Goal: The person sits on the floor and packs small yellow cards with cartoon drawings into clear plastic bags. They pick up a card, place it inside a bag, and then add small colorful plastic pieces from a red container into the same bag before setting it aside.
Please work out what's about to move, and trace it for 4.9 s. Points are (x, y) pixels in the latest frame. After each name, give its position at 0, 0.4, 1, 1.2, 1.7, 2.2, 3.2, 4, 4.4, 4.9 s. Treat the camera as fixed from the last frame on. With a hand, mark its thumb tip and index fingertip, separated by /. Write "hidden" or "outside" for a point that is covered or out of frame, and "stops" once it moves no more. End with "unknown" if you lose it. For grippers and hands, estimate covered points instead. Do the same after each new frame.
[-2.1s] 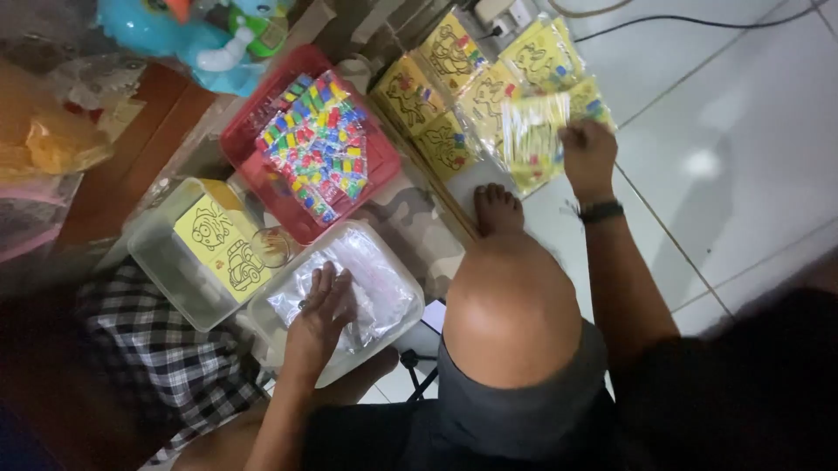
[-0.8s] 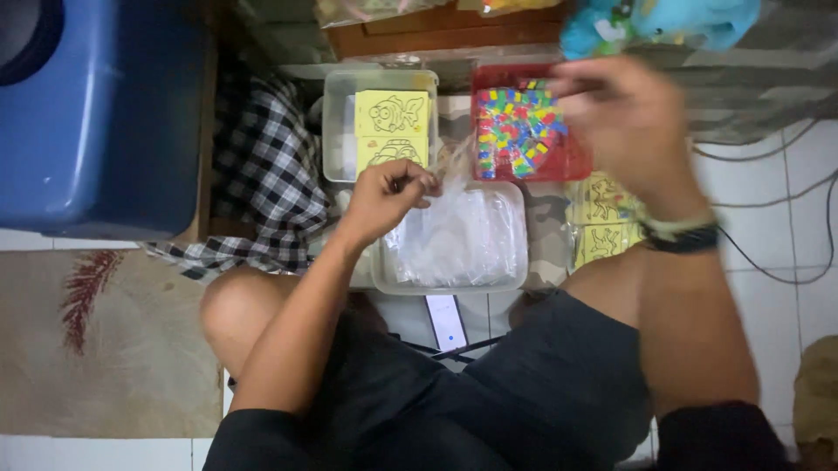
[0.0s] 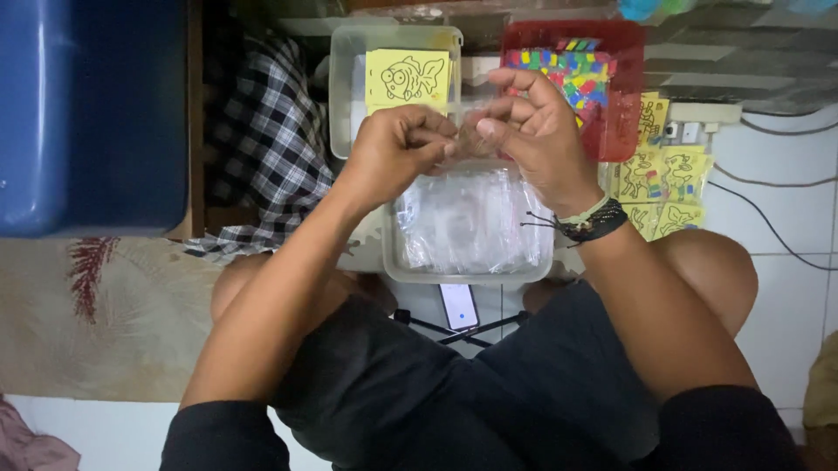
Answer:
clear plastic bag: (469, 141) (457, 152) (433, 206) (461, 193) (464, 193) (346, 63) (340, 47) (333, 41) (379, 69) (449, 150)
yellow card with car drawing: (402, 133) (402, 133) (402, 133) (402, 133) (402, 133) (402, 133) (402, 138) (411, 125) (505, 35) (502, 27)
left hand: (445, 150)/(451, 132) (435, 153)/(441, 134) (438, 132)/(457, 149) (465, 163)/(483, 165) (465, 189)/(472, 162) (344, 94)/(338, 80) (334, 88)/(323, 67) (333, 82)/(322, 63) (372, 105)/(370, 87) (435, 146)/(438, 129)
right hand: (474, 124)/(491, 76) (481, 133)/(495, 90) (464, 181)/(455, 163) (468, 167)/(473, 167) (482, 172)/(482, 171) (428, 134)/(423, 119) (416, 148)/(419, 107) (437, 107)/(430, 115) (536, 56)/(569, 13) (534, 56)/outside

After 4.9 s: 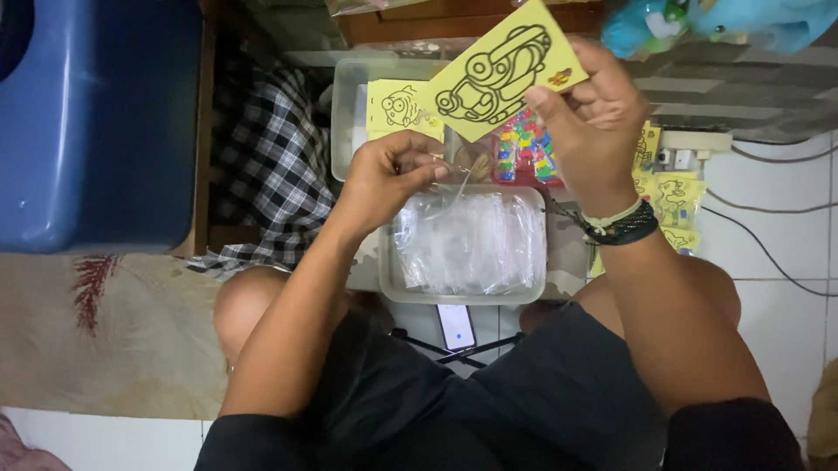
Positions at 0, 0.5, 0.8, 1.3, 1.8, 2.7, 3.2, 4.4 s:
clear plastic bag: (452, 177) (440, 188) (433, 178) (435, 168) (443, 167) (415, 141) (430, 146) (459, 160)
yellow card with car drawing: (503, 71) (473, 108) (451, 134) (427, 177) (435, 180) (405, 154) (421, 157) (455, 170)
strip of colorful plastic pieces: hidden hidden hidden hidden hidden (546, 170) (559, 88) (457, 166)
left hand: (439, 173)/(441, 157) (432, 172)/(430, 163) (433, 173)/(435, 164) (433, 172)/(432, 164) (429, 187)/(434, 164) (395, 156)/(397, 142) (408, 162)/(409, 149) (439, 178)/(434, 173)
right hand: (532, 97)/(558, 41) (511, 115)/(515, 63) (492, 124)/(497, 100) (461, 165)/(455, 147) (472, 144)/(471, 145) (547, 170)/(558, 157) (570, 99)/(574, 90) (503, 139)/(495, 121)

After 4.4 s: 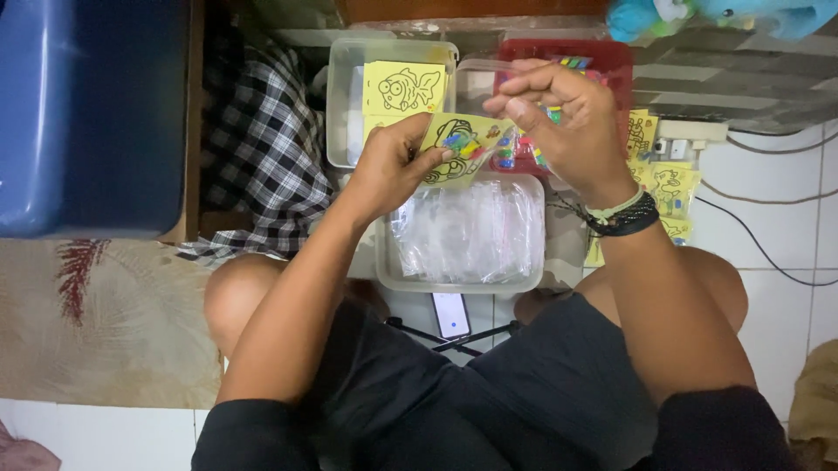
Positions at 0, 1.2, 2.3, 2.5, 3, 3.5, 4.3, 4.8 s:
clear plastic bag: (465, 137) (410, 114) (442, 125) (460, 132) (461, 141) (455, 148) (453, 144) (447, 148)
yellow card with car drawing: (461, 148) (410, 123) (439, 134) (453, 143) (458, 149) (455, 155) (452, 150) (447, 156)
strip of colorful plastic pieces: (462, 144) (408, 143) (439, 149) (444, 155) (454, 169) stops
thin wooden stick: hidden hidden (525, 74) (502, 94) (493, 117) (473, 129) hidden hidden
left hand: (444, 157)/(438, 151) (391, 114)/(393, 104) (414, 134)/(416, 120) (429, 145)/(437, 130) (440, 152)/(444, 142) (443, 152)/(451, 139) (438, 145)/(444, 130) (423, 124)/(427, 100)
right hand: (512, 115)/(504, 95) (472, 161)/(469, 157) (553, 66)/(580, 62) (523, 86)/(532, 82) (503, 104)/(512, 91) (482, 111)/(487, 107) (485, 123)/(483, 126) (487, 116)/(478, 130)

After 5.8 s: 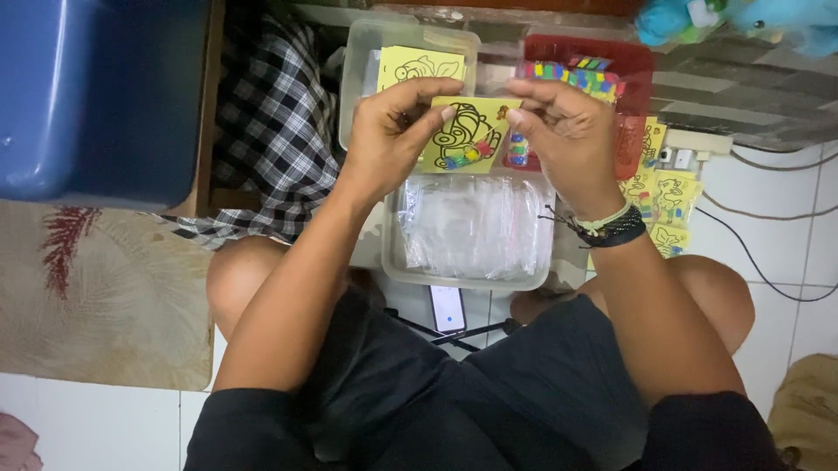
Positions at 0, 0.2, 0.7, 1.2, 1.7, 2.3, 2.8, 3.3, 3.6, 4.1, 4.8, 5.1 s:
clear plastic bag: (467, 132) (469, 130) (466, 136) (496, 146) (547, 157) (791, 189) (709, 236) (666, 197) (684, 186) stops
yellow card with car drawing: (467, 135) (469, 133) (466, 137) (496, 146) (547, 157) (791, 189) (709, 236) (666, 197) (684, 186) stops
strip of colorful plastic pieces: (466, 156) (468, 150) (465, 149) (501, 158) (544, 153) (774, 181) (699, 250) (659, 213) (683, 201) stops
clear plastic bag: hidden hidden hidden hidden hidden hidden hidden hidden hidden hidden (475, 191) (488, 180)
left hand: (448, 115)/(458, 87) (450, 115)/(457, 91) (449, 120)/(449, 110) (460, 118)/(448, 113) (457, 130)/(453, 124) (458, 212)/(464, 193) (456, 231)/(477, 200) (452, 232)/(459, 225) (466, 221)/(466, 211) (452, 208)/(456, 181) (455, 188)/(456, 176) (458, 178)/(457, 172)
right hand: (512, 121)/(512, 86) (516, 117)/(515, 93) (511, 124)/(515, 119) (548, 121)/(556, 121) (624, 150)/(628, 149) (825, 204)/(835, 210) (725, 243)/(730, 242) (687, 197)/(702, 193) (705, 227)/(703, 219) (593, 132)/(597, 107) (494, 212)/(486, 180) (502, 172)/(510, 134)

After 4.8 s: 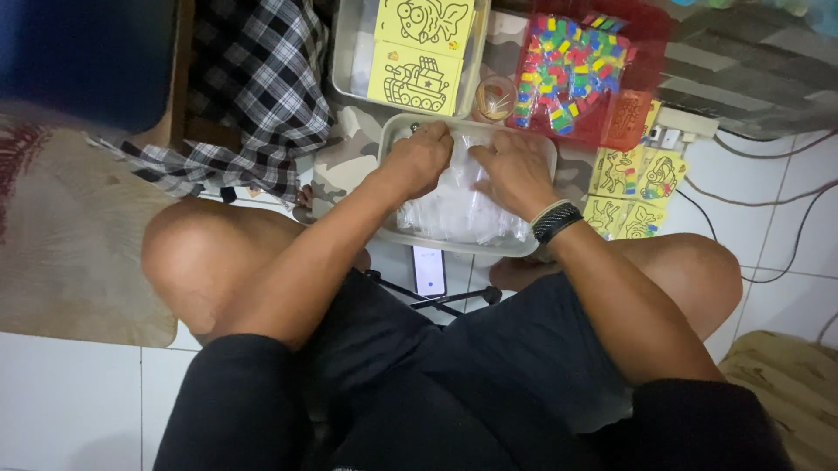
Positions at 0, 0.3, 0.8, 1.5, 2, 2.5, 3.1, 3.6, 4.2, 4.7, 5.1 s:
clear plastic bag: (462, 164) (481, 150) (503, 174) (502, 117) (488, 115) outside outside outside (494, 101) (463, 154) (464, 148)
yellow card with tank drawing: (414, 80) (414, 80) (414, 80) (414, 80) (414, 80) (414, 80) (401, 87) (493, 34) outside (531, 43) (518, 64)
left hand: (442, 158)/(443, 146) (450, 144)/(449, 138) (475, 149)/(447, 85) (477, 134)/(476, 104) (469, 137)/(464, 110) (357, 32)/outside (345, 15)/outside (366, 25)/outside (474, 123)/(475, 91) (466, 130)/(468, 111) (466, 123)/(470, 105)
right hand: (480, 186)/(475, 152) (497, 142)/(508, 102) (520, 128)/(516, 125) (536, 103)/(543, 86) (486, 138)/(499, 103) (422, 82)/(421, 53) (421, 86)/(422, 72) (524, 59)/(542, 27) (584, 57)/outside (552, 69)/outside (551, 72)/(558, 11)

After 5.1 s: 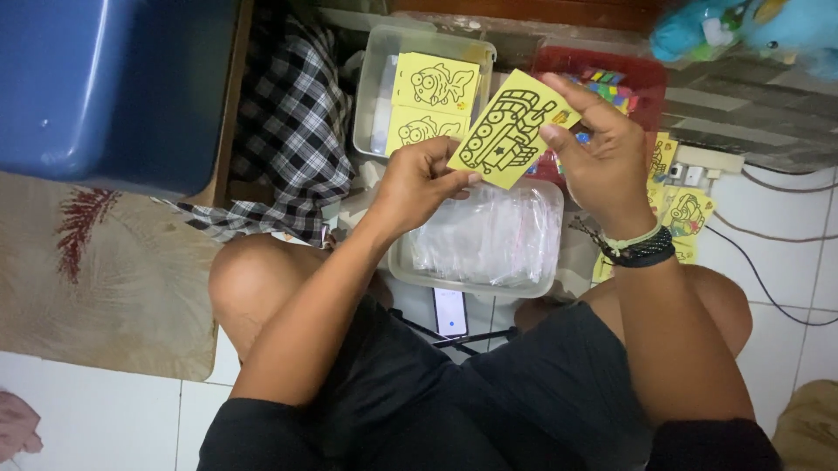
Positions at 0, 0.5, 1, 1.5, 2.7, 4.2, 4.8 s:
clear plastic bag: (471, 199) (471, 175) (466, 188) (480, 165) (436, 126) (485, 158) (434, 107)
yellow card with tank drawing: (513, 130) (471, 175) (464, 196) (476, 178) (426, 141) (479, 171) (430, 121)
strip of colorful plastic pieces: hidden hidden hidden hidden (561, 155) (501, 164) (453, 133)
left hand: (472, 177)/(475, 161) (472, 175)/(471, 152) (476, 169)/(473, 137) (463, 184)/(468, 168) (420, 137)/(418, 120) (469, 173)/(475, 159) (421, 113)/(419, 89)
right hand: (546, 132)/(548, 82) (497, 161)/(498, 142) (500, 167)/(501, 150) (513, 145)/(514, 141) (572, 164)/(570, 158) (529, 131)/(520, 113) (536, 128)/(530, 121)

